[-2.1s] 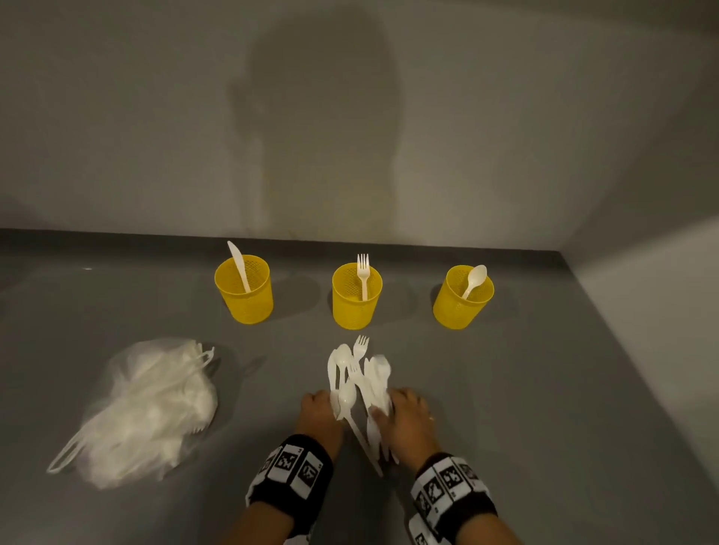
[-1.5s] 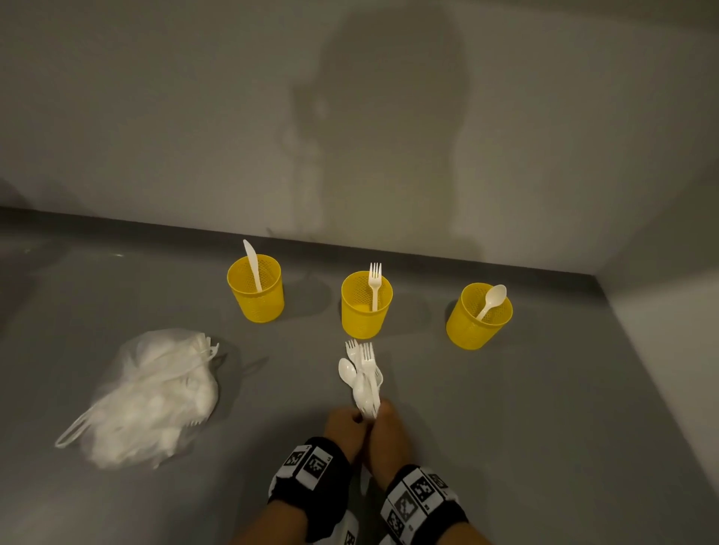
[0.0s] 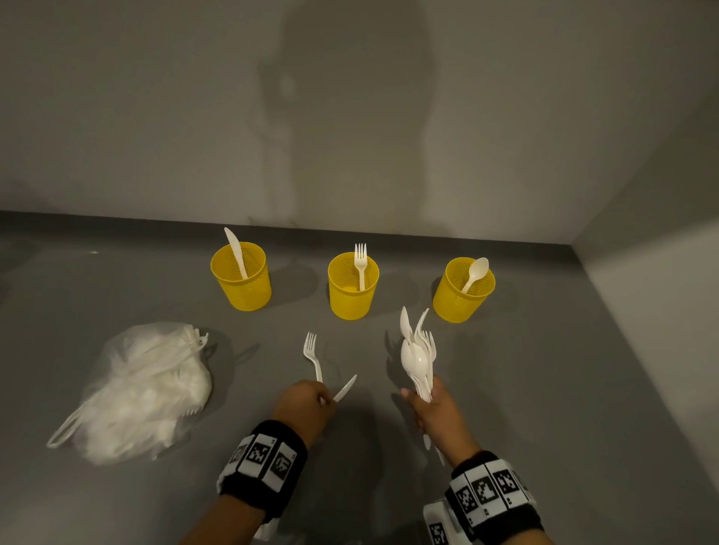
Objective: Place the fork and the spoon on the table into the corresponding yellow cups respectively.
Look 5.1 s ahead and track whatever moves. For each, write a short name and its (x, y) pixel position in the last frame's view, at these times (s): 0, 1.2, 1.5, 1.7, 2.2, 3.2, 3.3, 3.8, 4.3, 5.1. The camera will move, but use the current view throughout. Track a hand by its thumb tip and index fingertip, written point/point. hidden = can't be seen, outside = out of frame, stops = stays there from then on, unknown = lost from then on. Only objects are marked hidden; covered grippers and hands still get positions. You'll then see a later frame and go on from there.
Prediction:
bunch of white plastic cutlery: (419, 365) (407, 343) (411, 341) (422, 341) (448, 329) (498, 316) (516, 317) (543, 334) (530, 322) (536, 329)
white plastic fork: (313, 357) (169, 219) (192, 215) (304, 238) (352, 265) stops
white plastic knife: (343, 391) (219, 236) (230, 253) stops
pair of white plastic spoons: hidden hidden hidden hidden hidden (456, 324) (448, 305) (473, 266) (464, 284) (464, 284)
white plastic spoon: hidden hidden hidden hidden hidden hidden hidden hidden (510, 275) (469, 243)
left hand: (331, 400)/(334, 405) (213, 228)/(213, 227) (227, 239)/(233, 236) (321, 262)/(325, 250) (381, 285)/(371, 283) (461, 324)/(473, 320) (451, 303)/(460, 297) (478, 268)/(470, 262) (515, 309)/(519, 298) (483, 279)/(480, 261)
right hand: (403, 389)/(409, 387) (392, 369)/(400, 370) (394, 367)/(403, 365) (404, 366)/(410, 366) (423, 352)/(431, 343) (476, 329)/(466, 321) (495, 331)/(480, 335) (525, 347)/(513, 368) (512, 335)/(504, 346) (520, 338)/(501, 347)

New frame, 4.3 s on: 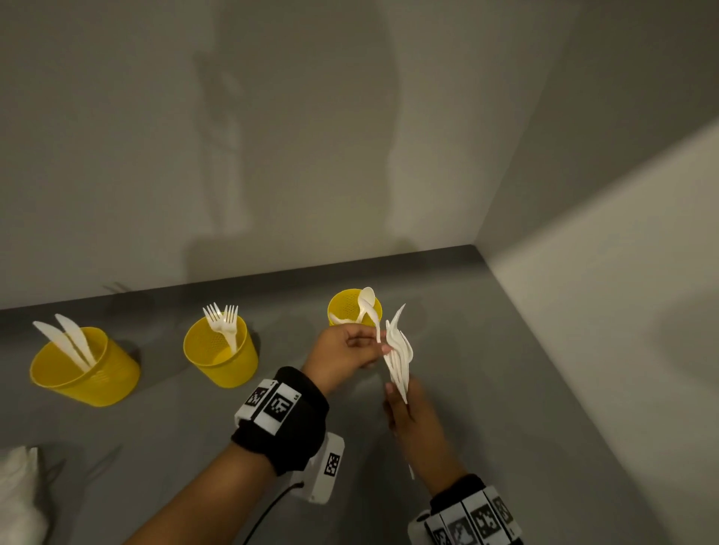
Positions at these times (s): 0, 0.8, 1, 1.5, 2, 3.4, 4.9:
bunch of white plastic cutlery: (399, 365) (401, 376) (376, 382) (419, 377) (432, 375) (223, 411) (161, 396)
white plastic spoon: (372, 315) (323, 286) (309, 292) (330, 292) (336, 280) (360, 313) (360, 313)
left hand: (387, 350)/(388, 337) (347, 324)/(342, 303) (316, 345)/(318, 335) (322, 283)/(325, 276) (324, 290)/(319, 292) (221, 432)/(208, 421) (148, 427)/(147, 426)
right hand: (384, 383)/(383, 394) (390, 386)/(373, 401) (364, 391)/(350, 405) (405, 386)/(392, 404) (418, 385)/(406, 398) (237, 417)/(219, 460) (172, 422)/(148, 427)

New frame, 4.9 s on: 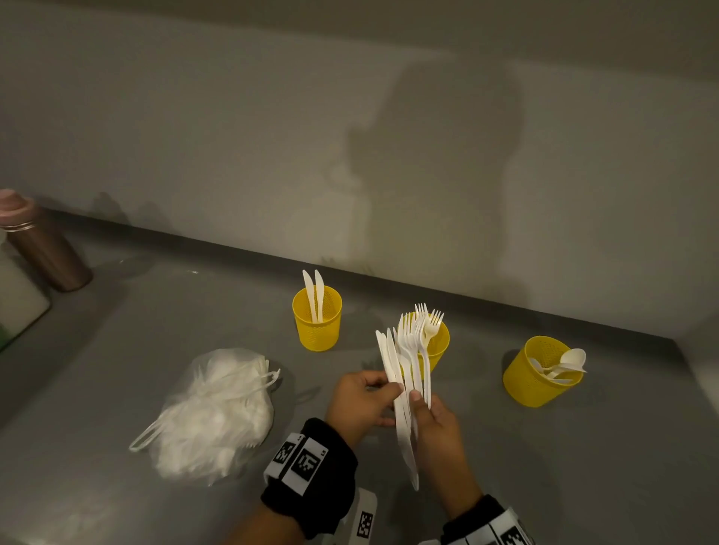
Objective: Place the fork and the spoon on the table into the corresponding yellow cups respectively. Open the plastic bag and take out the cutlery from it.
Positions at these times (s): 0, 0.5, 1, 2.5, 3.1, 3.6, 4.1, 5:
translucent plastic bag: (213, 416) (213, 416) (213, 416) (213, 416) (261, 434) (323, 458) (417, 471) (427, 484)
bunch of white plastic cutlery: (416, 365) (433, 362) (438, 363) hidden (419, 328) stops
bunch of white plastic knives: (397, 393) (321, 300) (317, 295) stops
left hand: (400, 384)/(410, 384) (322, 296)/(325, 290) (316, 290)/(303, 278) unknown

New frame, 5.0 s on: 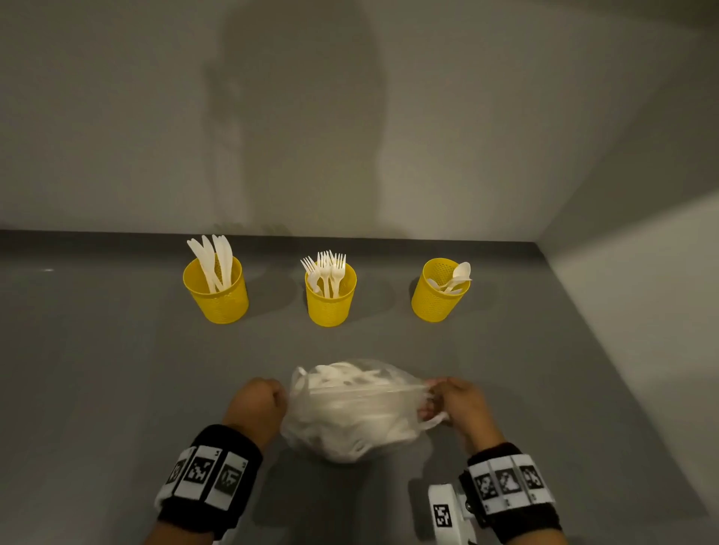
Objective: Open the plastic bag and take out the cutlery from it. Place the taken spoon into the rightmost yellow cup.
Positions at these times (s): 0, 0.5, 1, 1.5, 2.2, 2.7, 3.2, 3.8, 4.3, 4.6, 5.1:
translucent plastic bag: (354, 410) (354, 398) (351, 410) (345, 410) (333, 419) (324, 424) (319, 427) (318, 419) (321, 422) (327, 421) (344, 421)
bunch of white plastic spoons: hidden hidden hidden hidden hidden hidden (332, 398) (352, 373) (384, 342) (384, 328) (385, 333)
left hand: (278, 398)/(279, 405) (291, 382)/(305, 371) (319, 384)/(321, 386) (298, 406)/(306, 359) (290, 376)/(293, 353) (301, 428)/(299, 394) (269, 445)/(272, 392) (266, 420)/(268, 378) (264, 429)/(276, 387) (271, 417)/(278, 389) (364, 350)/(371, 353)
right hand: (438, 390)/(426, 390) (424, 383)/(408, 376) (388, 381)/(385, 385) (391, 405)/(411, 395) (381, 407)/(373, 422) (346, 430)/(330, 399) (345, 416)/(342, 383) (352, 400)/(352, 389) (362, 368)/(355, 367) (373, 355)/(370, 355) (383, 346)/(354, 354)

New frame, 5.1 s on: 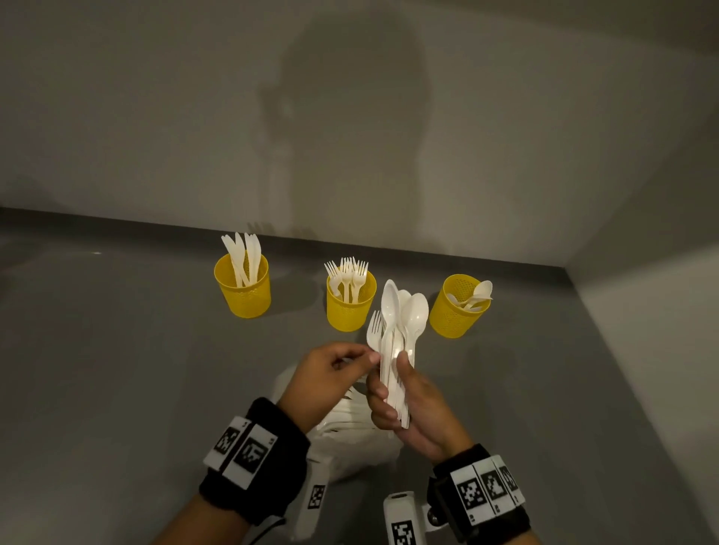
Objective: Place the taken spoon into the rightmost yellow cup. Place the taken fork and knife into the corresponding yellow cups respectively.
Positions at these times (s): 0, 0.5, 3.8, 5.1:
bunch of white plastic spoons: (400, 343) (407, 331) (466, 291) (466, 291)
white plastic fork: (375, 343) (352, 307) hidden hidden
left hand: (377, 355)/(383, 358) (345, 299)/(350, 303) unknown
right hand: (395, 352)/(366, 358) (380, 355)/(377, 360) unknown

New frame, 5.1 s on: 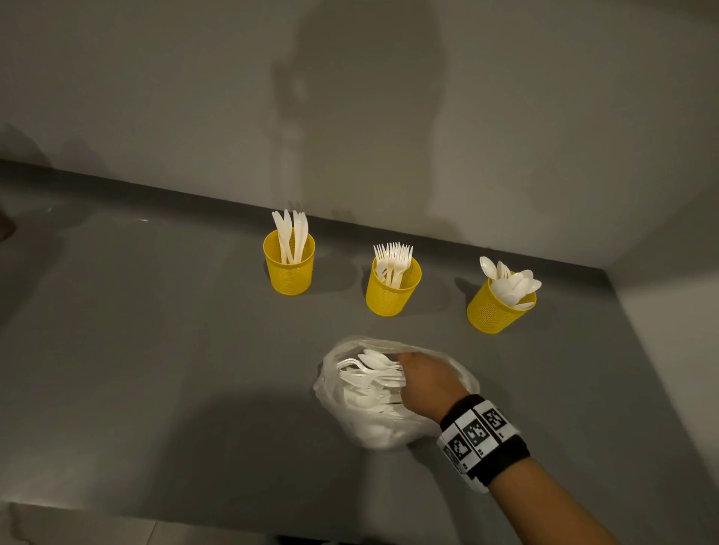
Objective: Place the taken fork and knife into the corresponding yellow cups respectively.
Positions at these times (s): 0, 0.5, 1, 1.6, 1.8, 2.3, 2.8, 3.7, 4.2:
handful of mixed white cutlery: hidden hidden hidden (435, 302) (432, 298) (442, 292) (441, 300) (483, 296) (474, 279)
white plastic knife: hidden hidden hidden (349, 270) (271, 201) hidden hidden hidden hidden
white plastic fork: hidden hidden hidden hidden hidden (422, 276) (416, 279) (397, 264) hidden

